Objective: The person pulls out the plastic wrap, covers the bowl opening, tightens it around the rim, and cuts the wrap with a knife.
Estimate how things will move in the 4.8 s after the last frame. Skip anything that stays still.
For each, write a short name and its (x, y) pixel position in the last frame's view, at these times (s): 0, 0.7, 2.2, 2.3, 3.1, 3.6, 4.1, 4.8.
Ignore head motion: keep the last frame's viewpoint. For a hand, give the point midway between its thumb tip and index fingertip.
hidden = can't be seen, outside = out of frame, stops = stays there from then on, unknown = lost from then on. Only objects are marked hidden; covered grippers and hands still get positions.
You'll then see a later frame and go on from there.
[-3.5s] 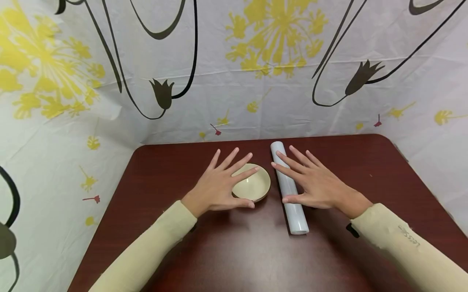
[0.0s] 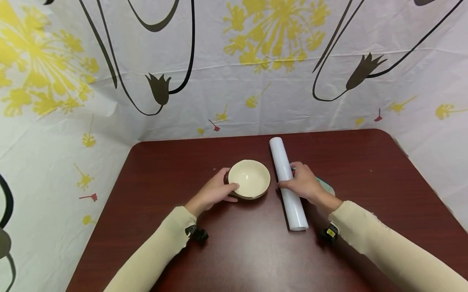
cream ceramic bowl: (249, 179) (248, 182) (263, 194) (263, 195) (263, 195) (264, 194) stops
roll of plastic wrap: (287, 182) (281, 173) (276, 161) (276, 161) (275, 163) (276, 163) (273, 163) (265, 162)
teal utility knife: (322, 185) (322, 185) (306, 152) stops
left hand: (241, 178) (239, 181) (252, 192) (253, 192) (254, 192) (254, 192) (256, 193) (257, 194)
right hand: (289, 175) (284, 173) (273, 161) (273, 161) (300, 164) (318, 161) (316, 161) (305, 158)

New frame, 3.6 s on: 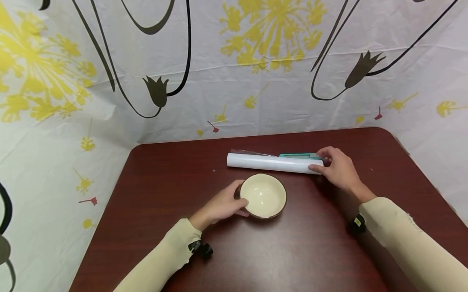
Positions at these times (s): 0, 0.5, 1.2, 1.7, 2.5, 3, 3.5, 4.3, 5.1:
roll of plastic wrap: (275, 164) (272, 164) (264, 163) stops
left hand: (253, 193) (255, 194) (257, 195) (225, 162) (227, 157) (227, 155) (224, 152) (222, 145) (220, 136)
right hand: (318, 161) (315, 161) (305, 158) (304, 158) (303, 154) (305, 152) (306, 149) (309, 141) (313, 130)

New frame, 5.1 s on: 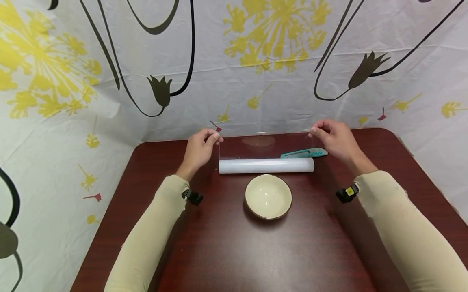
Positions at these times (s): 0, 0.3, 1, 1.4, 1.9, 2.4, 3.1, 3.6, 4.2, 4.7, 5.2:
left hand: (223, 136) (223, 132) (220, 121) (218, 116) (218, 107) (217, 104) (213, 121) (210, 116) (204, 142) (205, 187) (212, 230)
right hand: (315, 131) (317, 126) (318, 114) (318, 105) (321, 99) (323, 96) (336, 112) (341, 106) (353, 136) (362, 184) (364, 227)

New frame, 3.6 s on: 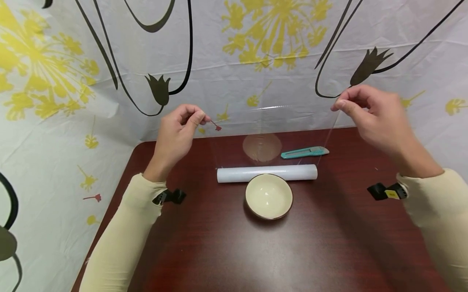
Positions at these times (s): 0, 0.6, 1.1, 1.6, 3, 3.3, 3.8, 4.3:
left hand: (208, 115) (202, 142) (203, 188) (211, 231) (226, 254) (228, 253) (236, 208) (260, 194)
right hand: (342, 104) (355, 134) (364, 184) (366, 228) (336, 251) (331, 249) (317, 211) (289, 193)

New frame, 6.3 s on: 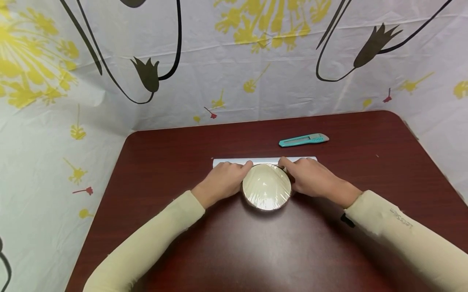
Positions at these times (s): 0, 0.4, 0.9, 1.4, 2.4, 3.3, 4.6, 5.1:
left hand: (249, 173) (251, 170) (251, 170) (250, 185) (250, 200) (251, 199) (257, 194) (252, 192)
right hand: (290, 177) (291, 171) (292, 170) (291, 184) (294, 198) (297, 193) (304, 163) (306, 174)

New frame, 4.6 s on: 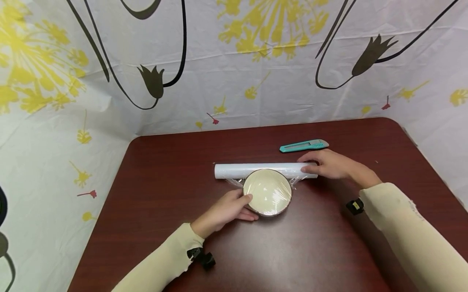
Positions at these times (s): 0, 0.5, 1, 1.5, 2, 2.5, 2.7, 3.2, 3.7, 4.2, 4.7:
roll of plastic wrap: (266, 169) (269, 173) (274, 173) (280, 175) (286, 182) (293, 190) (294, 190) (295, 191) (294, 191) (298, 191) (303, 191)
left hand: (258, 198) (253, 196) (249, 187) (247, 178) (248, 173) (254, 176) (254, 179) (257, 184) (252, 183) (248, 181) (248, 182)
right hand: (304, 167) (306, 178) (306, 189) (302, 193) (301, 202) (304, 209) (303, 210) (304, 201) (298, 196) (298, 198) (301, 195)

